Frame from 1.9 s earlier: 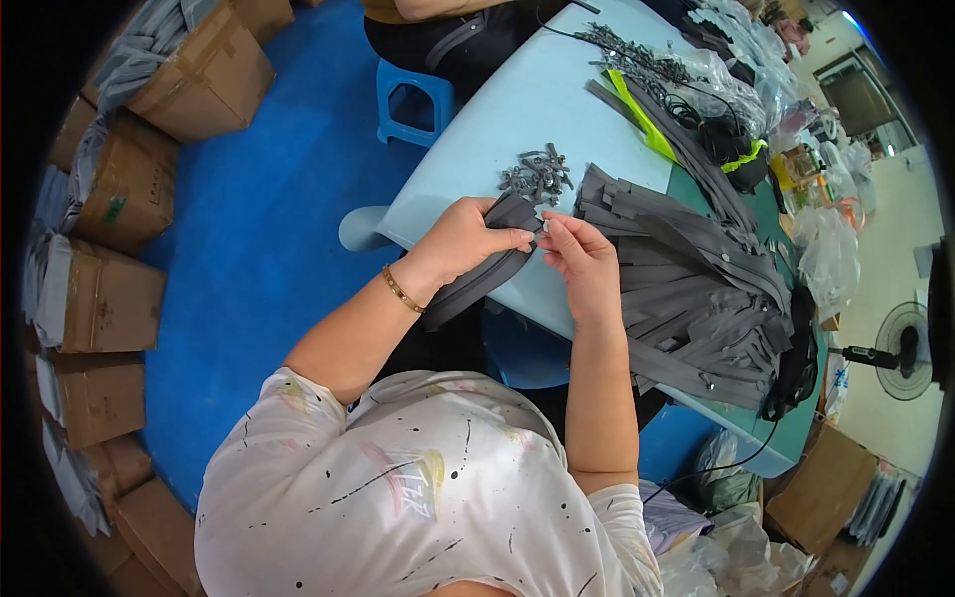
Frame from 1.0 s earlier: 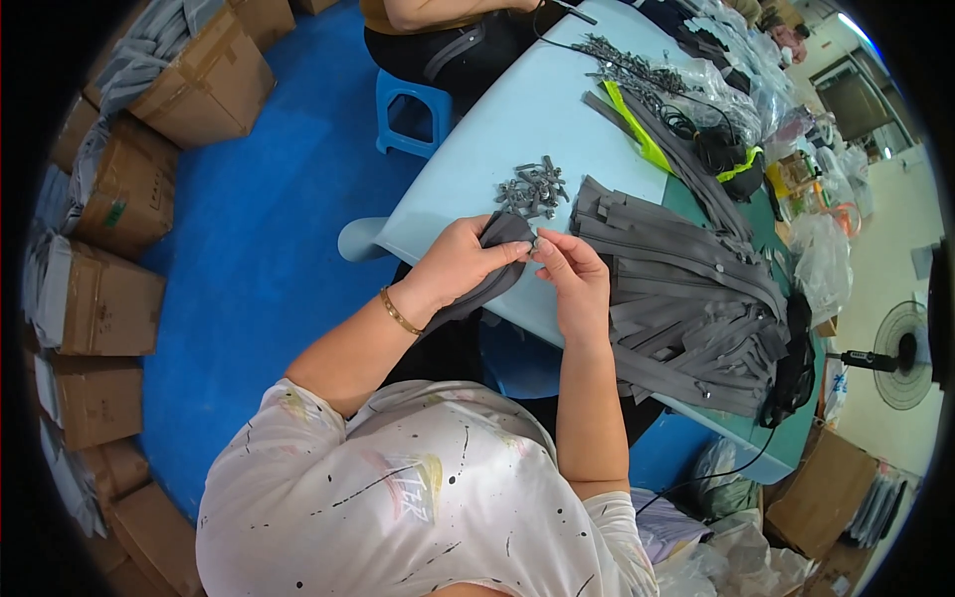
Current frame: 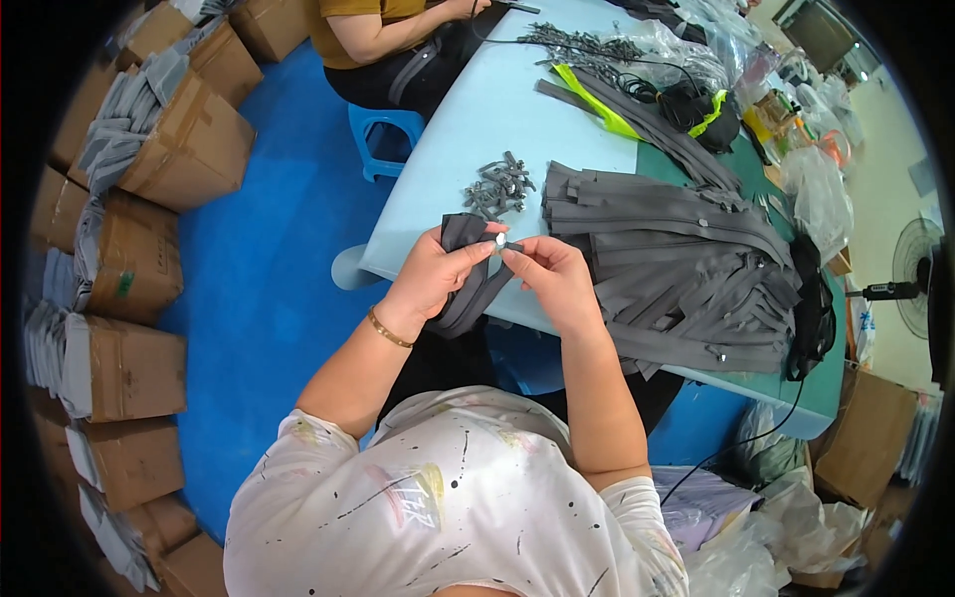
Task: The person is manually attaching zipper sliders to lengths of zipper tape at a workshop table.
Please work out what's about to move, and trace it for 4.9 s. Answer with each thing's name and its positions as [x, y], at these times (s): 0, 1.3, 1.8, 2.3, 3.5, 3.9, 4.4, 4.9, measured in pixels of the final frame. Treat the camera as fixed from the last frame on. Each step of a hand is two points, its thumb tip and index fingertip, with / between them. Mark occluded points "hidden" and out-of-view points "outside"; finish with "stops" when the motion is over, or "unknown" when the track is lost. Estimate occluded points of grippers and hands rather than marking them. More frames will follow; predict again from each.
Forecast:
grey zipper tape: [480, 298] [491, 296] [491, 298] [489, 301] [517, 302] [683, 226] [669, 219] hidden
grey zipper tape: [463, 234] [471, 248] [468, 308] [466, 311] [488, 304] [484, 290] [501, 295] [500, 301]
grey zipper tape: hidden hidden hidden hidden hidden [470, 300] [477, 334] [480, 289]
metal zipper slider: [500, 240] [511, 253] [514, 251] [514, 256] [532, 258] hidden hidden hidden
left hand: [488, 244]/[498, 233] [506, 256]/[495, 260] [509, 271]/[502, 268] [509, 275]/[504, 272] [526, 277]/[522, 269] [567, 237]/[558, 232] [542, 274]/[553, 280] [504, 278]/[514, 279]
right hand: [507, 255]/[508, 256] [515, 265]/[511, 243] [518, 264]/[515, 242] [518, 265]/[516, 246] [540, 268]/[536, 259] [808, 228]/[803, 225] [543, 254]/[549, 240] [533, 269]/[539, 257]

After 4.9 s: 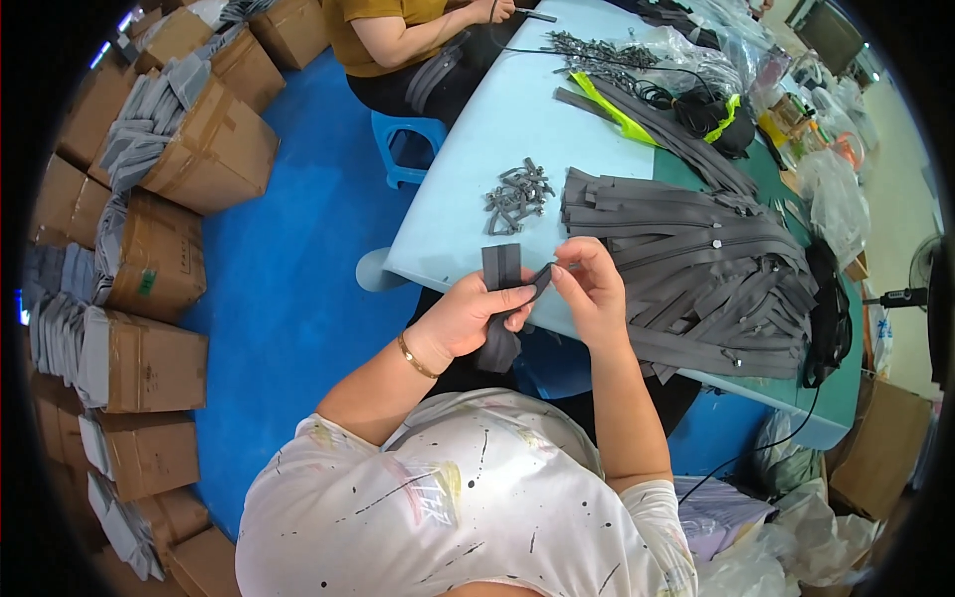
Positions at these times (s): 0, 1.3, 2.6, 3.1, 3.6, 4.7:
grey zipper tape: [519, 303] [492, 293] [500, 302] [502, 304] [500, 313] [506, 315]
grey zipper tape: [500, 291] [470, 278] [484, 260] [476, 270] stops
metal zipper slider: hidden [530, 226] [529, 247] [514, 240] [515, 253] [525, 259]
left hand: [523, 280]/[534, 281] [498, 239]/[501, 236] [524, 247]/[521, 232] [503, 246]/[511, 232] [508, 256]/[514, 247] [514, 267]/[512, 262]
right hand: [552, 272]/[558, 261] [533, 233]/[536, 224] [534, 255]/[534, 238] [524, 253]/[524, 249] [525, 268]/[526, 268] [529, 273]/[525, 250]

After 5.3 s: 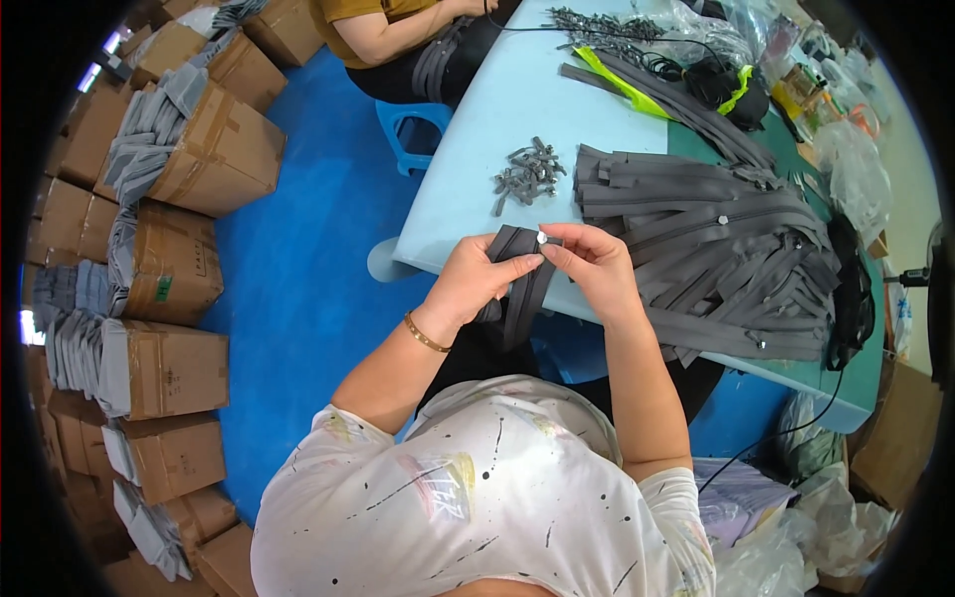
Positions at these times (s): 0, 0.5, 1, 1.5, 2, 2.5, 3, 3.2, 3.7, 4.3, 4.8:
grey zipper tape: [525, 296] [521, 296] [518, 301] [521, 296] [680, 192] [670, 217] stops
grey zipper tape: [498, 269] [499, 270] [498, 275] [500, 260] [529, 269] [560, 283] [525, 279] [486, 289] [500, 287] [517, 280] [520, 278]
metal zipper slider: [542, 239] [539, 243] [537, 249] [536, 248] [593, 236] [651, 225] [706, 216] stops
metal zipper slider: hidden hidden hidden hidden hidden hidden hidden hidden [565, 191] [555, 219] [554, 228]
left hand: [536, 257]/[534, 258] [537, 259]/[532, 266] [534, 263]/[534, 265] [536, 263]/[531, 229] [619, 217]/[607, 201] [612, 233]/[616, 236] [515, 277]/[512, 266] [459, 232]/[486, 233] [527, 222]/[532, 211] [539, 232]/[540, 230] [541, 242]/[541, 240]
right hand: [546, 252]/[543, 230] [546, 253]/[541, 235] [541, 258]/[539, 244] [546, 255]/[544, 243] [792, 179]/[787, 173] [721, 189]/[728, 172] [542, 260]/[535, 252] [543, 232]/[545, 218] [569, 193]/[569, 188] [566, 214]/[557, 206] [562, 221]/[553, 218]

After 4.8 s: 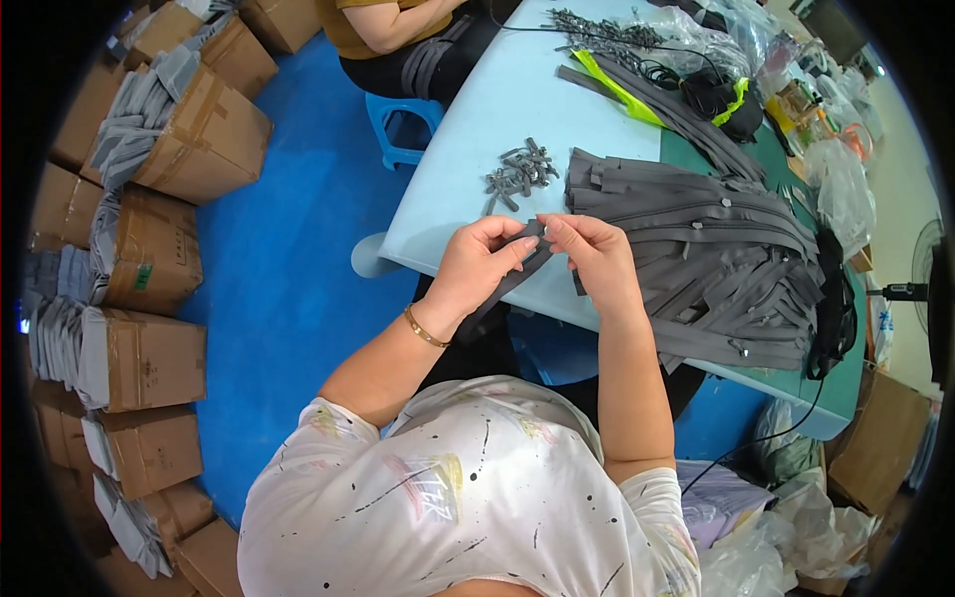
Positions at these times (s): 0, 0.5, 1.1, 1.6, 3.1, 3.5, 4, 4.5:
grey zipper tape: [507, 279] [498, 285] [496, 286] [501, 299] [502, 294] stops
metal zipper slider: [545, 230] [524, 215] [516, 219] [520, 244] [534, 242] [539, 237] [539, 239] [536, 245]
left hand: [531, 243]/[530, 241] [515, 224]/[520, 200] [507, 226]/[514, 209] [509, 248]/[520, 238] [521, 249]/[523, 249] [525, 258]/[530, 253] [528, 255]/[514, 271] [524, 261]/[503, 272]
right hand: [553, 223]/[544, 220] [540, 224]/[544, 204] [528, 237]/[529, 227] [523, 253]/[535, 245] [536, 257]/[535, 230] stops

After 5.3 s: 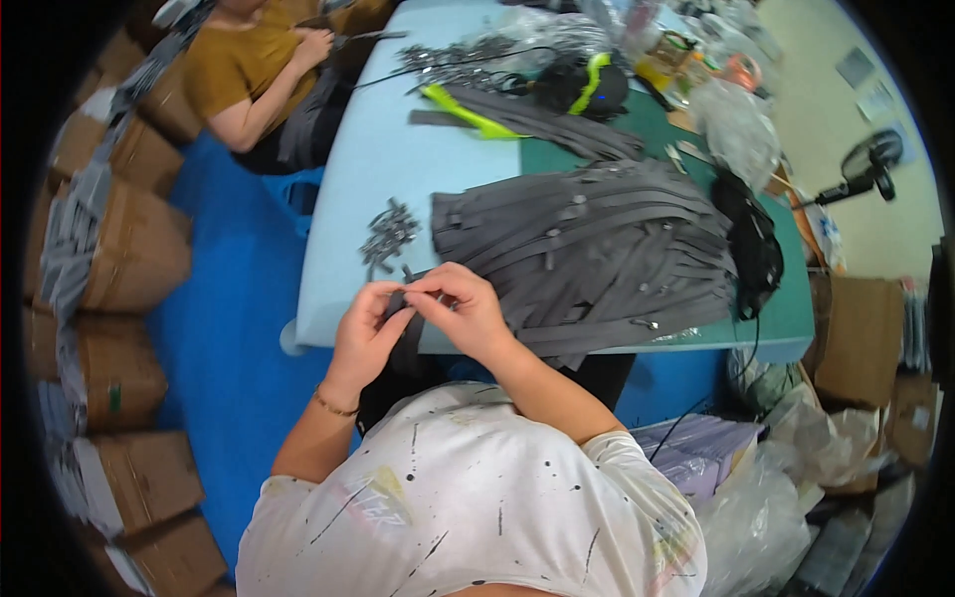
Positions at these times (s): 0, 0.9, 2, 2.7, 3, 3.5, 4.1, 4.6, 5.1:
grey zipper tape: [404, 325] [625, 170] [657, 220] [657, 220] [657, 220] [657, 220] hidden hidden hidden
bunch of grey zipper tapes: [540, 122] [540, 122] [540, 122] [540, 122] [561, 132] [589, 95] [326, 275] [367, 321] [367, 345]
left hand: [408, 310]/[407, 291] [571, 197]/[553, 191] [612, 281]/[666, 223] [638, 221]/[654, 190] [576, 147]/[599, 127] [577, 92]/[583, 86] [299, 5]/[369, 72] [381, 343]/[390, 338] [377, 355]/[378, 339]
right hand: [415, 300]/[411, 292] [669, 200]/[693, 203] [605, 350]/[611, 344] [630, 317]/[631, 305] [633, 310]/[638, 303] [649, 311]/[658, 304] [542, 296]/[543, 280] [373, 313]/[390, 297] [382, 333]/[380, 315]

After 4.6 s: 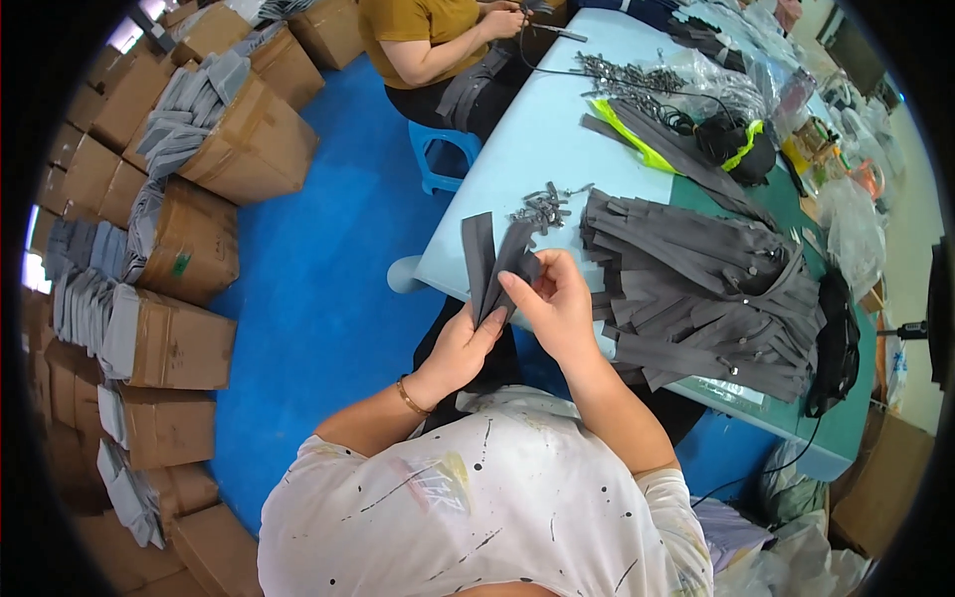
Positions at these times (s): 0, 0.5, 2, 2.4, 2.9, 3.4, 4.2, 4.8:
bunch of grey zipper tapes: [489, 284] [479, 305] [477, 319] [495, 344] [482, 279] [508, 268] [529, 278] [484, 283]
metal zipper slider: hidden hidden hidden hidden hidden [542, 232] [561, 247] [514, 239]
left hand: [500, 308]/[507, 307] [492, 317]/[497, 304] [489, 301]/[487, 285] [496, 330]/[499, 320] [485, 243]/[490, 247] [517, 246]/[519, 249] [546, 263]/[548, 256] [506, 251]/[505, 248]
right hand: [507, 277]/[526, 269] [503, 300]/[507, 282] [500, 313]/[507, 298] [521, 302]/[518, 310] [525, 216]/[521, 214] [549, 237]/[548, 222] [570, 245]/[562, 235] [528, 247]/[522, 241]

